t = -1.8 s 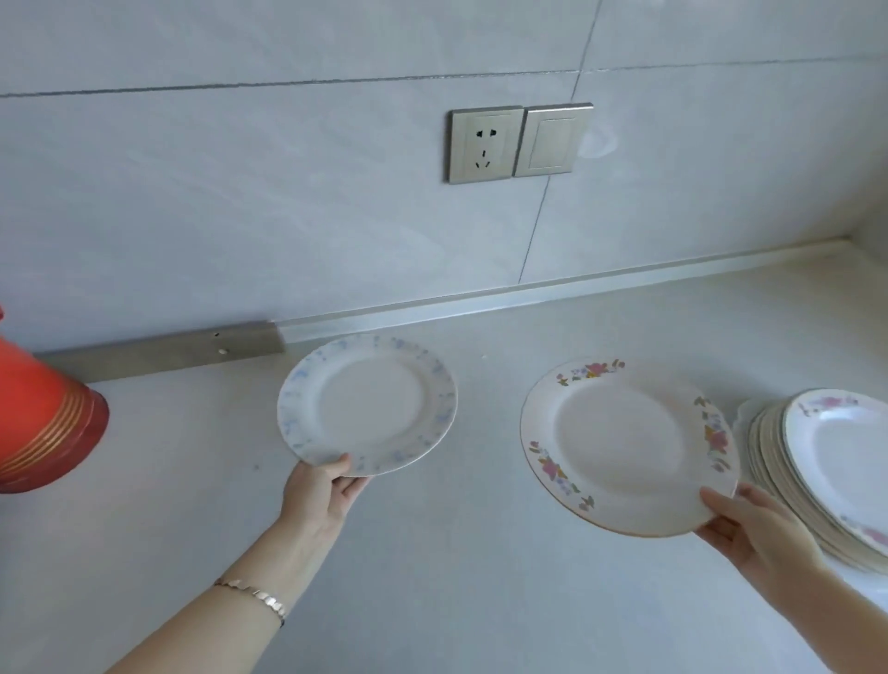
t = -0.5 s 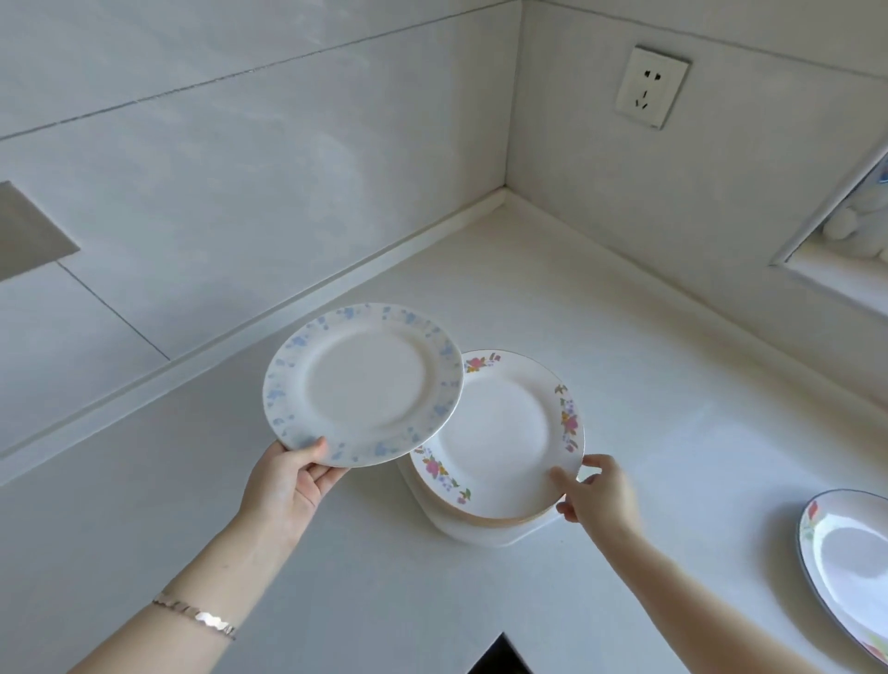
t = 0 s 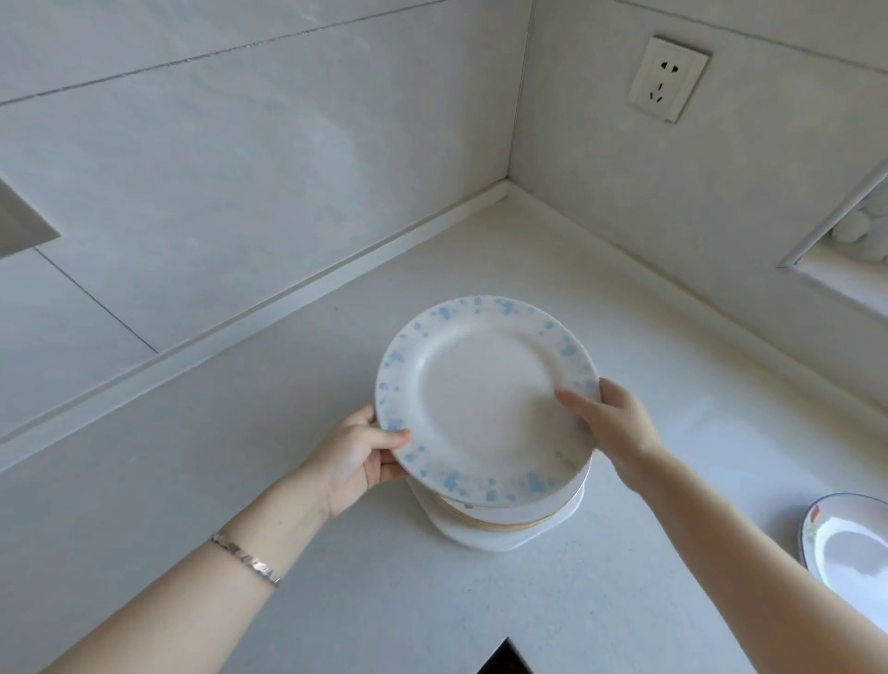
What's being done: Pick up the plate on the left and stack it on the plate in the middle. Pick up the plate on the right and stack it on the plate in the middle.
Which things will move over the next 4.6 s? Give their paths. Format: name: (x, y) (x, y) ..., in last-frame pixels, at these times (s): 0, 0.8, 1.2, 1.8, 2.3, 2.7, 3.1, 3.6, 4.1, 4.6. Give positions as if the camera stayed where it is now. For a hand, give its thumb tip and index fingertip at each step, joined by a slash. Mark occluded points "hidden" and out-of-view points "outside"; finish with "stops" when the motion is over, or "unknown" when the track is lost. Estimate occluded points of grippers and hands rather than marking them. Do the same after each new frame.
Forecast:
white plate with blue floral rim: (487, 400) (498, 436) stops
white plate with pink flowers: hidden hidden outside outside outside outside outside outside outside (857, 582)
white plate with pink flowers: hidden outside outside outside outside outside outside outside outside (634, 391)
left hand: (409, 439)/(418, 414) (426, 446)/(416, 445) (421, 403)/(412, 396) (587, 451)/(601, 469) (828, 648)/outside outside outside outside outside (530, 323)/(534, 367)
right hand: (557, 387)/(555, 395) (557, 445)/(591, 441) (566, 425)/(579, 405) (674, 549)/(668, 539) outside outside outside outside outside outside

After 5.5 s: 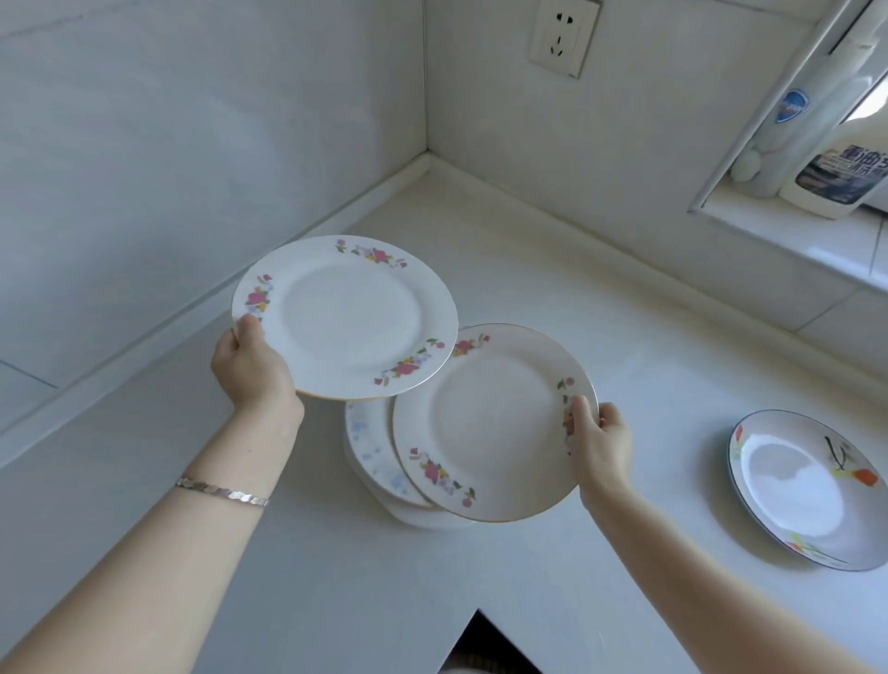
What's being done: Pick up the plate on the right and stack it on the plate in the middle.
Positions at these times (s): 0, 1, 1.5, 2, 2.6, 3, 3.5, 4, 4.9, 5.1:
white plate with pink flowers: (495, 422) (442, 492) (442, 492) hidden hidden hidden hidden hidden hidden hidden
white plate with pink flowers: (344, 317) (443, 385) (447, 434) (442, 412) (439, 413) (397, 412) stops
left hand: (249, 316)/(269, 323) (343, 348)/(352, 367) (364, 394)/(339, 431) (359, 381)/(358, 384) (350, 377)/(354, 367) (559, 397)/(573, 396) outside outside outside outside
right hand: (578, 402)/(580, 426) (525, 385)/(526, 382) (522, 433)/(531, 431) (512, 404)/(534, 381) (525, 389)/(527, 366) (656, 490)/(644, 478) outside outside outside outside

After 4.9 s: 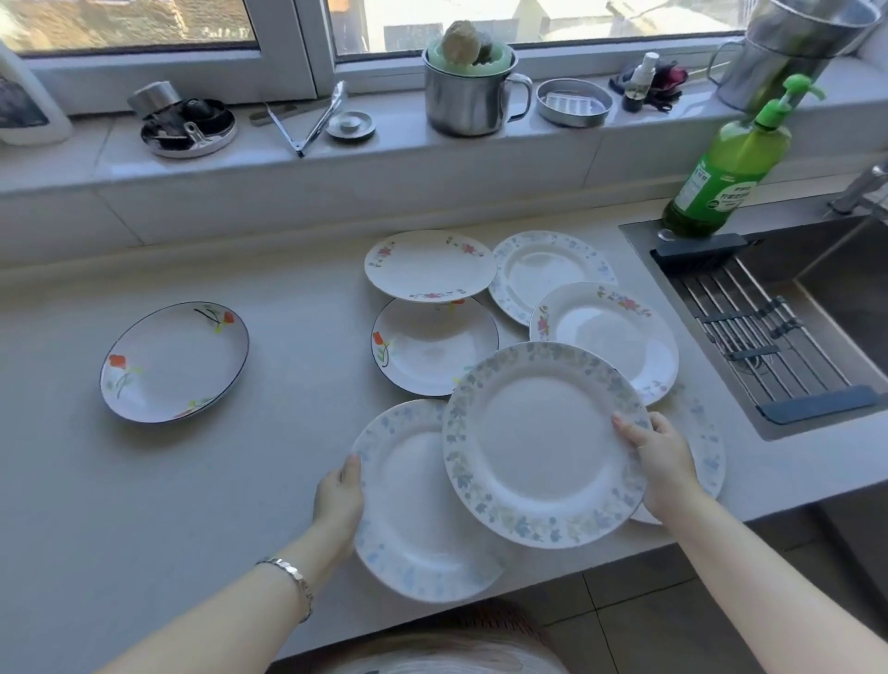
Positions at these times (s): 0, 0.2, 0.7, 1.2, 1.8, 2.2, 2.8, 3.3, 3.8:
white plate with green-blue leafy rim: (547, 443) (515, 424) (224, 435) outside outside outside outside stops
white plate with blue floral rim: (423, 503) (392, 506) outside outside outside outside outside outside outside
left hand: (354, 454)/(374, 476) (314, 443)/(329, 479) outside unknown
right hand: (611, 415)/(618, 420) (580, 391)/(577, 388) (323, 380)/(320, 376) outside outside outside outside outside outside

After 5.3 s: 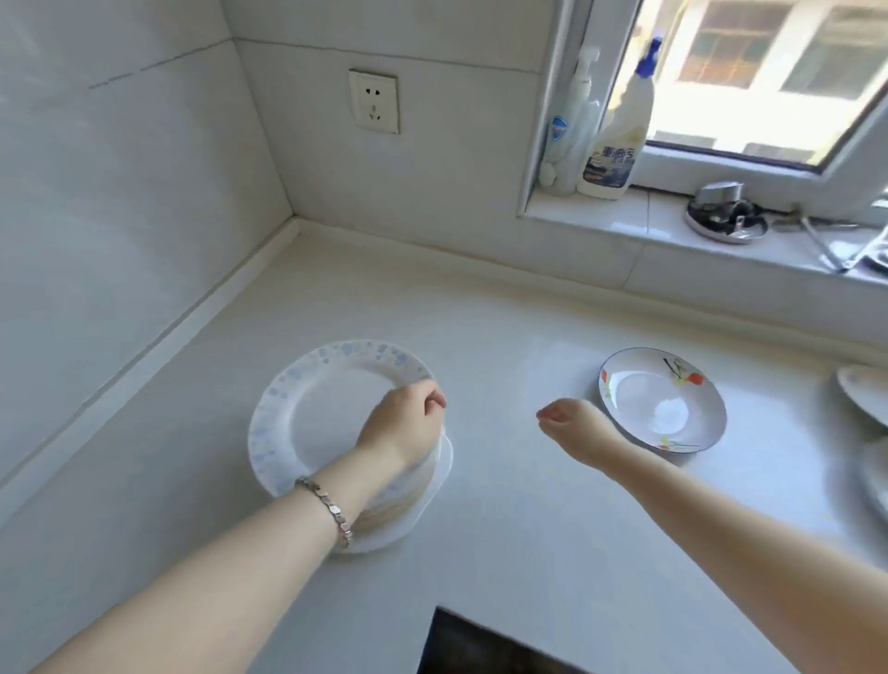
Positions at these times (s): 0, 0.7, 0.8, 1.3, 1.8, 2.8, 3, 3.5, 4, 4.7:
white plate with pink flowers: hidden outside outside outside outside outside outside (558, 429) (430, 407) (385, 416)
white plate with pink flowers: (867, 391) (867, 391) (867, 391) (867, 391) (869, 422) (787, 394) (659, 410) (317, 364) (248, 373) (258, 379)
left hand: (425, 404)/(440, 408) outside outside outside outside (837, 390)/(878, 419) (681, 412)/(717, 439) (219, 389)/(260, 408) (147, 405)/(177, 409) (158, 400)/(182, 405)
right hand: (544, 425)/(541, 430) outside outside outside outside outside outside (635, 404)/(624, 404) (481, 360)/(483, 368) (441, 371)/(445, 389)

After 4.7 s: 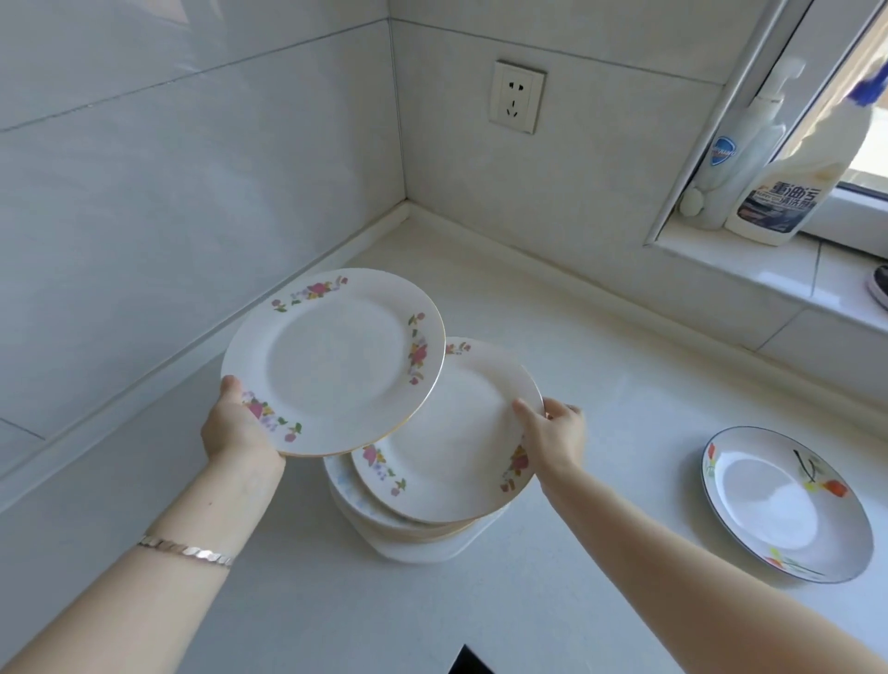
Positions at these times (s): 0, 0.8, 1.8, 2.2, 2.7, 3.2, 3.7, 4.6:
white plate with pink flowers: (333, 361) (421, 426) (383, 436) stops
left hand: (242, 369)/(261, 375) (316, 404)/(329, 431) (480, 425)/(479, 436) (855, 651)/(844, 662) outside outside outside outside
right hand: (517, 402)/(517, 422) (487, 425)/(499, 421) (560, 470)/(559, 445) outside outside outside outside outside

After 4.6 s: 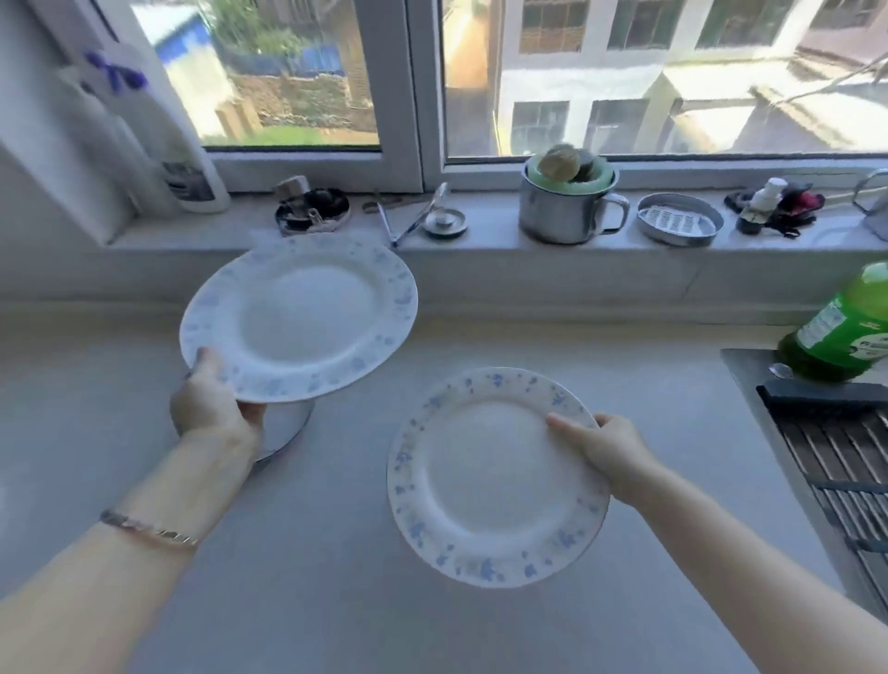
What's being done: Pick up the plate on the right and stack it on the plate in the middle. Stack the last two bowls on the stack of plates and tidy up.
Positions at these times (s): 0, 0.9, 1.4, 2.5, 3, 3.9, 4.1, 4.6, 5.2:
white plate with blue floral rim: (498, 477) outside outside outside outside hidden hidden hidden hidden
white plate with blue floral rim: (298, 317) outside outside outside outside outside outside outside hidden
left hand: (225, 338)/(235, 343) outside outside outside outside outside outside outside (269, 472)/(276, 478)
right hand: (542, 419)/(555, 432) outside outside outside outside outside outside (166, 501)/(171, 505) (500, 485)/(507, 488)

